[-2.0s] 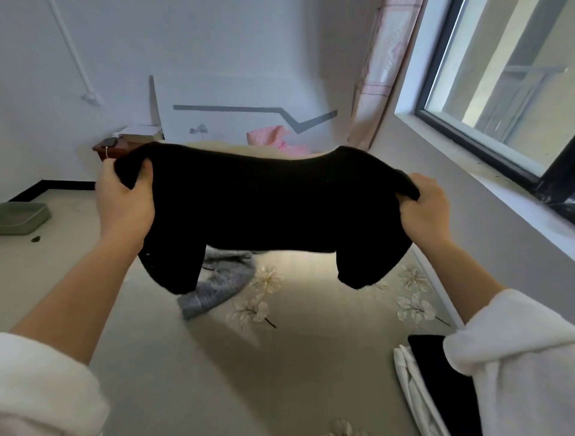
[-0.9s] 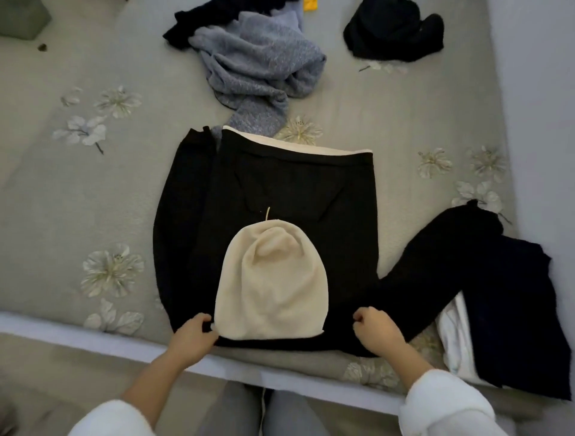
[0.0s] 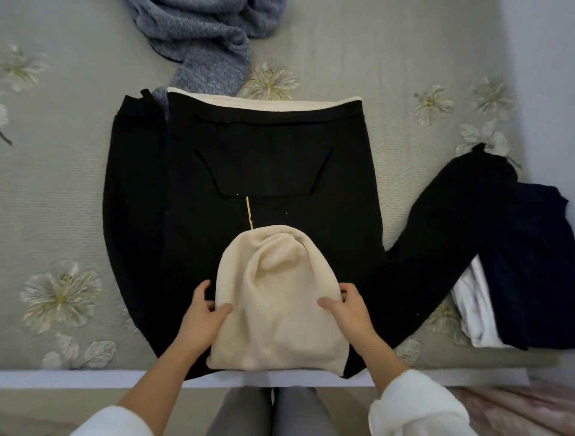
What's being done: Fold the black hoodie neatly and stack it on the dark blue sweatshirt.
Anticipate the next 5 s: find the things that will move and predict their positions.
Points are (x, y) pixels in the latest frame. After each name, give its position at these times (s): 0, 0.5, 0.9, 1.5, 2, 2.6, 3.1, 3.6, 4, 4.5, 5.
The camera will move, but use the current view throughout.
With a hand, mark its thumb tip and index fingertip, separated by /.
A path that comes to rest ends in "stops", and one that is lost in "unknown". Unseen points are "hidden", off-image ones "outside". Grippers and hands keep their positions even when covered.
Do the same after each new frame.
black hoodie with cream hood: (274, 229) (267, 220) (281, 221) (281, 222) (272, 215) (276, 213) (265, 223) (262, 221) (251, 218) (248, 220) (260, 231)
left hand: (232, 303)/(207, 279) (324, 305)/(315, 262) (353, 296)/(347, 260) (369, 321)/(373, 289) (313, 275)/(322, 273) (288, 158)/(277, 157) (286, 238)/(285, 217) (121, 245)/(94, 236) (42, 240)/(45, 237) (64, 248)/(55, 242) (228, 302)/(233, 275)
right hand: (319, 298)/(331, 286) (447, 274)/(462, 282) (445, 264)/(448, 253) (371, 223)/(375, 178) (344, 276)/(339, 252) (338, 293)/(352, 235) (300, 270)/(301, 235) (220, 279)/(223, 240) (223, 286)/(224, 243) (221, 293)/(223, 244) (268, 259)/(266, 227)

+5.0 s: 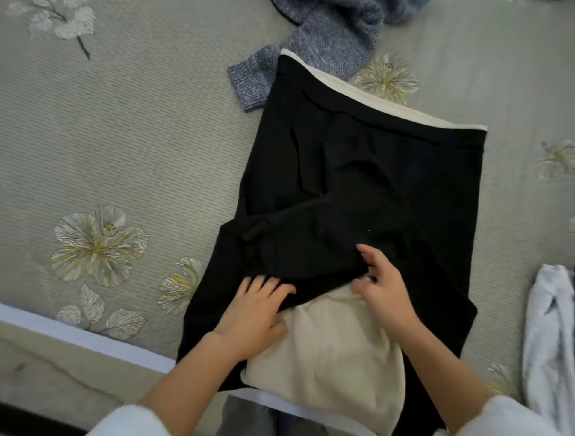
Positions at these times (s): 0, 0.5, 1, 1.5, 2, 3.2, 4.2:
black hoodie with cream hood: (346, 247) (347, 236) (348, 233) (353, 235) (354, 247) (363, 263) (367, 295)
left hand: (288, 316)/(296, 285) (268, 291)/(264, 253) (284, 303)/(282, 258) (297, 302)/(292, 258) (271, 427)/(291, 358) (302, 356)/(292, 358) (297, 249)/(308, 229)
right hand: (347, 283)/(353, 244) (373, 197)/(372, 192) (425, 216)/(451, 206) (354, 252)/(363, 224) (376, 434)/(376, 378) (422, 397)/(417, 371) (470, 241)/(475, 238)

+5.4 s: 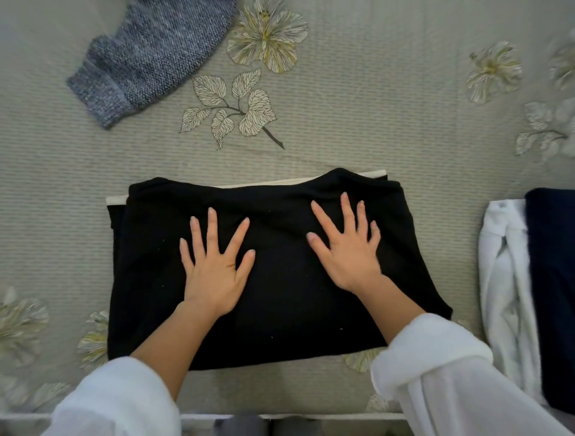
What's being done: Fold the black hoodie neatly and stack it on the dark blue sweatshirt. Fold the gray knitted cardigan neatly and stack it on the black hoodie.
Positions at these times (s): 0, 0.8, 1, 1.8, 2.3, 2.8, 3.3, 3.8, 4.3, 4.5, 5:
black hoodie with cream hood: (274, 270) (283, 310) (324, 362) outside outside outside (570, 223) stops
gray knitted cardigan: (157, 49) (157, 49) (157, 49) (157, 49) (157, 49) (157, 49) (157, 49) (157, 49) outside outside outside
left hand: (250, 250)/(240, 218) (145, 335)/(139, 321) (197, 358)/(195, 323) outside outside (564, 398)/outside (346, 310)/(336, 266) (93, 224)/(85, 188) (136, 105)/(108, 35) (143, 76)/(144, 63) (73, 111)/(65, 127)
right hand: (312, 232)/(318, 199) (409, 347)/(395, 335) (467, 435)/(454, 405) outside outside outside (443, 331)/(475, 295) (174, 241)/(204, 198) (178, 108)/(186, 67) (191, 84)/(179, 20) (154, 95)/(148, 96)

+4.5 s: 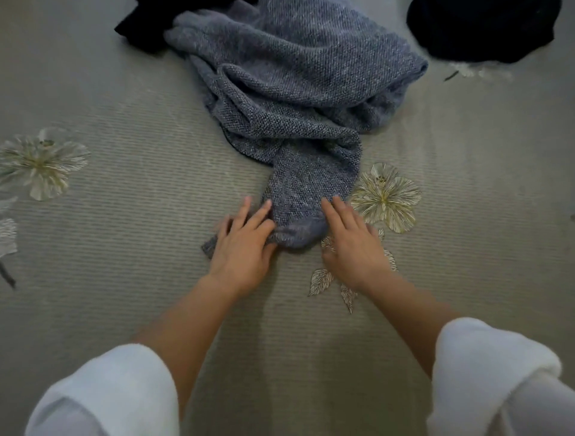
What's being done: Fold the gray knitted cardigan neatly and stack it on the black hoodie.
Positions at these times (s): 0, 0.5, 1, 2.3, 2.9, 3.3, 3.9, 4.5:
gray knitted cardigan: (301, 85) (285, 112) (316, 238) (328, 351) (353, 422) outside (396, 424) outside
left hand: (282, 241)/(278, 224) (268, 326)/(254, 343) (283, 403)/(319, 353) outside unknown
right hand: (326, 247)/(325, 194) (319, 280)/(314, 282) outside (290, 333)/(280, 319) unknown

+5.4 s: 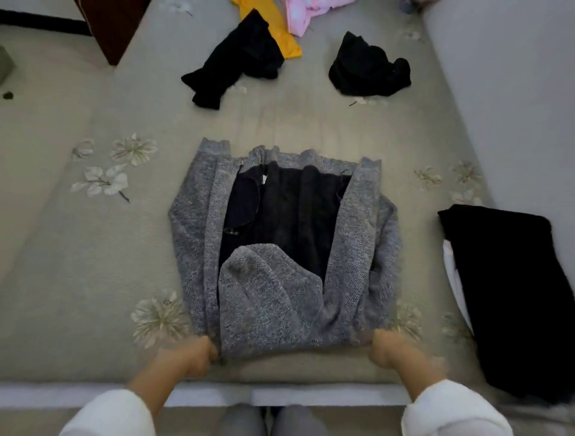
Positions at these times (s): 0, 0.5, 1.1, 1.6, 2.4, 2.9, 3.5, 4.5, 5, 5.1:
gray knitted cardigan: (283, 252) (283, 249) (282, 253) (284, 249) (285, 237) (293, 209) (289, 209) (283, 215) (282, 228) (280, 234)
left hand: (203, 360)/(210, 359) (245, 296)/(248, 290) (244, 313)/(249, 306) (259, 277)/(256, 258) (242, 190)/(240, 199) (297, 151)/(295, 155) (230, 136)/(227, 145) (265, 171)/(260, 161) (267, 273)/(266, 255) (269, 295)/(265, 277)
right hand: (374, 347)/(369, 341) (303, 297)/(319, 266) (333, 317)/(328, 310) (309, 282)/(307, 265) (315, 190)/(327, 187) (316, 161)/(315, 169) (353, 161)/(353, 166) (278, 182)/(291, 172) (283, 255)/(293, 237) (281, 279)/(292, 262)

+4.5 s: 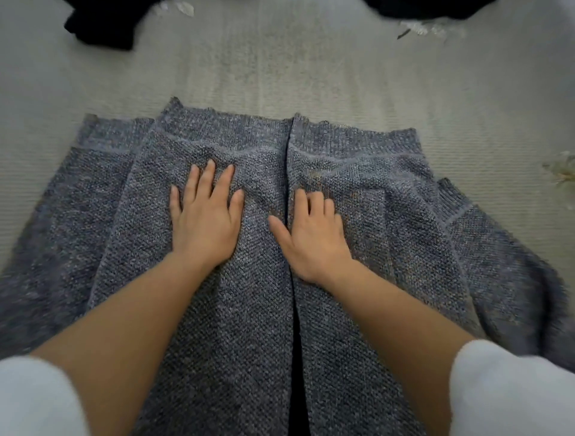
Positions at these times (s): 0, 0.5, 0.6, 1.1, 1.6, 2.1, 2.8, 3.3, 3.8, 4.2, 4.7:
gray knitted cardigan: (287, 292) (291, 361) (287, 387) outside outside (310, 390) (314, 400) outside outside (296, 435) outside
left hand: (240, 190)/(227, 163) outside/(252, 435) outside outside outside outside/(381, 412) outside/(376, 407) outside/(408, 408) outside outside (354, 255)/(318, 217)
right hand: (271, 216)/(300, 185) outside/(324, 381) outside outside outside outside (459, 321)/(459, 319) outside unknown

